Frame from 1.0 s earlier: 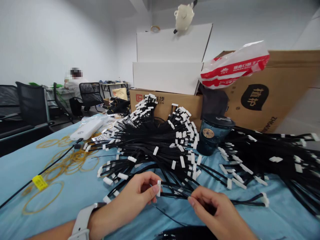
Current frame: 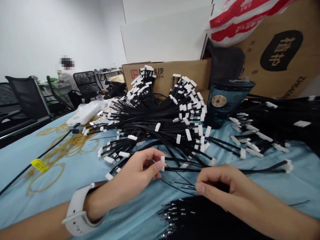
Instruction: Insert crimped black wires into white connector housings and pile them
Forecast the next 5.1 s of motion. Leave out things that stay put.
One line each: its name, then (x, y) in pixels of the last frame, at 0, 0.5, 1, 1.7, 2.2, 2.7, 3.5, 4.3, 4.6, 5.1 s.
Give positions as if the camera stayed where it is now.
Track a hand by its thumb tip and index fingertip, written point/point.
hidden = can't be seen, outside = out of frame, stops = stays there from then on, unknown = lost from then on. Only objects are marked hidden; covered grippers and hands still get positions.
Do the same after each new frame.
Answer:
black wire harness with white connectors: (225, 169) (232, 175) (230, 179) (233, 179) (233, 182) (234, 183) (235, 176) (225, 175) stops
small bunch of crimped black wires: (210, 187) (205, 181) (204, 191) (209, 187) (208, 192) (209, 196) (211, 183) (212, 189) stops
left hand: (168, 161)/(166, 162) (175, 174)/(176, 178) (176, 179)/(178, 180) (177, 178)/(177, 179) (179, 185)/(180, 186) (180, 186)/(182, 189) (180, 181)/(181, 181) (177, 178)/(176, 176) (177, 180)/(175, 180) (177, 179)/(176, 179)
right hand: (193, 184)/(209, 203) (186, 176)/(191, 187) (182, 183)/(187, 198) (188, 177)/(194, 193) (187, 183)/(191, 198) (186, 187)/(192, 204) (191, 174)/(189, 187) (205, 185)/(205, 201) (205, 185)/(206, 202) (204, 184)/(204, 198)

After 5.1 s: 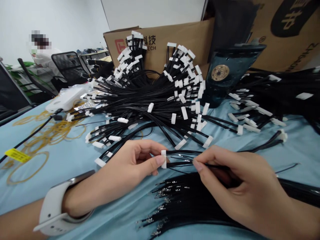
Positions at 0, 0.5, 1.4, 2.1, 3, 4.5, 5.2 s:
black wire harness with white connectors: (222, 151) (228, 156) (226, 157) (223, 156) (226, 157) (231, 161) (229, 162)
small bunch of crimped black wires: (207, 165) (205, 167) (212, 155) (197, 177) (194, 172) stops
left hand: (170, 159)/(169, 159) (174, 164)/(176, 168) (173, 155)/(172, 158) (176, 161)/(174, 159) (173, 162)/(173, 162) (175, 165)/(174, 166) (174, 169)/(176, 169)
right hand: (198, 162)/(198, 175) (195, 164)/(190, 174) (200, 149)/(197, 159) (190, 174)/(189, 177) (191, 167)/(185, 174) (196, 166)/(185, 175) (197, 173)/(188, 183)

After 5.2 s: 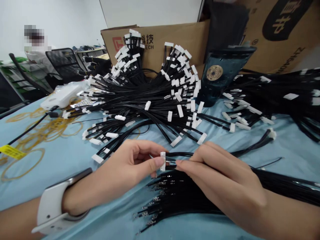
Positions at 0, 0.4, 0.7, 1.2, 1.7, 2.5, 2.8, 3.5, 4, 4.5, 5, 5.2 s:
black wire harness with white connectors: (219, 155) (220, 156) (220, 157) (219, 158) (221, 161) (218, 159) (215, 155) (214, 153) (212, 152) (214, 153) (217, 153) (218, 154)
small bunch of crimped black wires: (187, 165) (188, 166) (188, 167) (188, 167) (186, 170) (188, 181) (195, 171) (194, 173) (195, 170) (197, 169) stops
left hand: (169, 163)/(170, 163) (169, 162)/(170, 162) (171, 166)/(171, 162) (169, 165)/(169, 162) (173, 170)/(172, 165) (170, 164)/(165, 162) (166, 165)/(165, 161) (166, 159)/(165, 157) (166, 160)/(165, 157) (165, 160)/(165, 157) stops
right hand: (190, 166)/(181, 176) (188, 165)/(179, 176) (189, 166)/(181, 180) (189, 169)/(186, 188) (193, 179)/(183, 195) (191, 178)/(180, 194) (182, 170)/(179, 185) (183, 169)/(187, 189) (184, 168)/(185, 184) (188, 167)/(188, 181) (190, 166)/(189, 180) (193, 169)/(190, 183)

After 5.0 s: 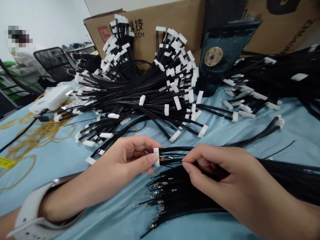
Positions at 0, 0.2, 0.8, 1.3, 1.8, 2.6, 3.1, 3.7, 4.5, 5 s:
black wire harness with white connectors: (220, 147) (221, 148) (221, 150) (223, 151) (221, 150) (220, 151) (223, 152) (224, 152) stops
small bunch of crimped black wires: (199, 165) (199, 168) (198, 168) (197, 169) (196, 171) (194, 171) (193, 175) (198, 169) (197, 170) (195, 171)
left hand: (164, 158)/(165, 156) (163, 156)/(164, 154) (163, 160)/(167, 161) (168, 163)/(170, 165) (165, 157)/(165, 156) (166, 160)/(167, 160) (164, 162)/(167, 161) (166, 166)/(171, 169) (166, 165)/(169, 165) (167, 163)/(168, 161)
right hand: (191, 164)/(190, 178) (194, 166)/(192, 181) (193, 165)/(190, 182) (188, 168)/(189, 184) (189, 165)/(181, 173) (184, 164)/(185, 180) (184, 167)/(179, 181) (181, 165)/(186, 182) (181, 164)/(184, 180) (182, 168)/(187, 181)

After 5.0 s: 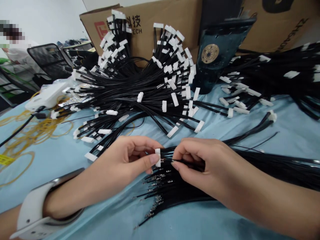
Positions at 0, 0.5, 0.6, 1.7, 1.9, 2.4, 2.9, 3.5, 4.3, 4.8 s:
black wire harness with white connectors: (219, 144) (219, 143) (220, 143) (222, 144) (221, 145) (218, 146) (213, 146) (213, 148) (206, 150) (230, 117)
small bunch of crimped black wires: (191, 164) (190, 164) (190, 164) (192, 163) (192, 166) (186, 163) (185, 164) (188, 170) (196, 153) (230, 117)
left hand: (164, 157)/(165, 155) (163, 157)/(166, 156) (164, 157)/(165, 157) (166, 160)/(166, 154) (167, 161)/(168, 157) (161, 150)/(164, 153) (163, 155)/(162, 156) (164, 157)/(162, 159) (157, 151)/(159, 149) (118, 120)/(123, 118)
right hand: (178, 161)/(183, 173) (177, 161)/(181, 173) (176, 161)/(180, 173) (174, 157)/(176, 176) (175, 159)/(174, 176) (184, 162)/(168, 165) (183, 164)/(165, 155) (184, 165)/(168, 164) (192, 145)/(174, 145) (280, 104)/(284, 140)

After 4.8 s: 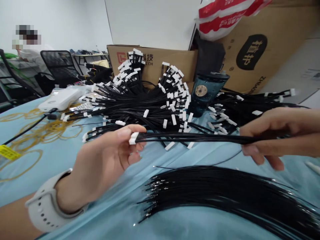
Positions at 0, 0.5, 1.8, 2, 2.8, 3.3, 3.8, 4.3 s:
black wire harness with white connectors: (210, 139) (202, 156) (206, 158) (209, 157) (211, 159) (212, 159) stops
small bunch of crimped black wires: (210, 139) (195, 154) (187, 167) (187, 168) (187, 167) (189, 165) (183, 174) (184, 175)
left hand: (142, 131)/(143, 131) (163, 148)/(154, 162) (161, 162)/(160, 167) (159, 164)/(162, 161) (157, 165)/(165, 160) (162, 168)/(165, 163) (161, 170)/(167, 163) (164, 171)/(169, 162)
right hand: (237, 134)/(247, 158) (210, 123)/(207, 129) (180, 163)/(174, 173) (180, 164)/(169, 170) (180, 166)/(179, 170) (182, 162)/(182, 164) (174, 171)/(173, 171) (176, 172)/(172, 169)

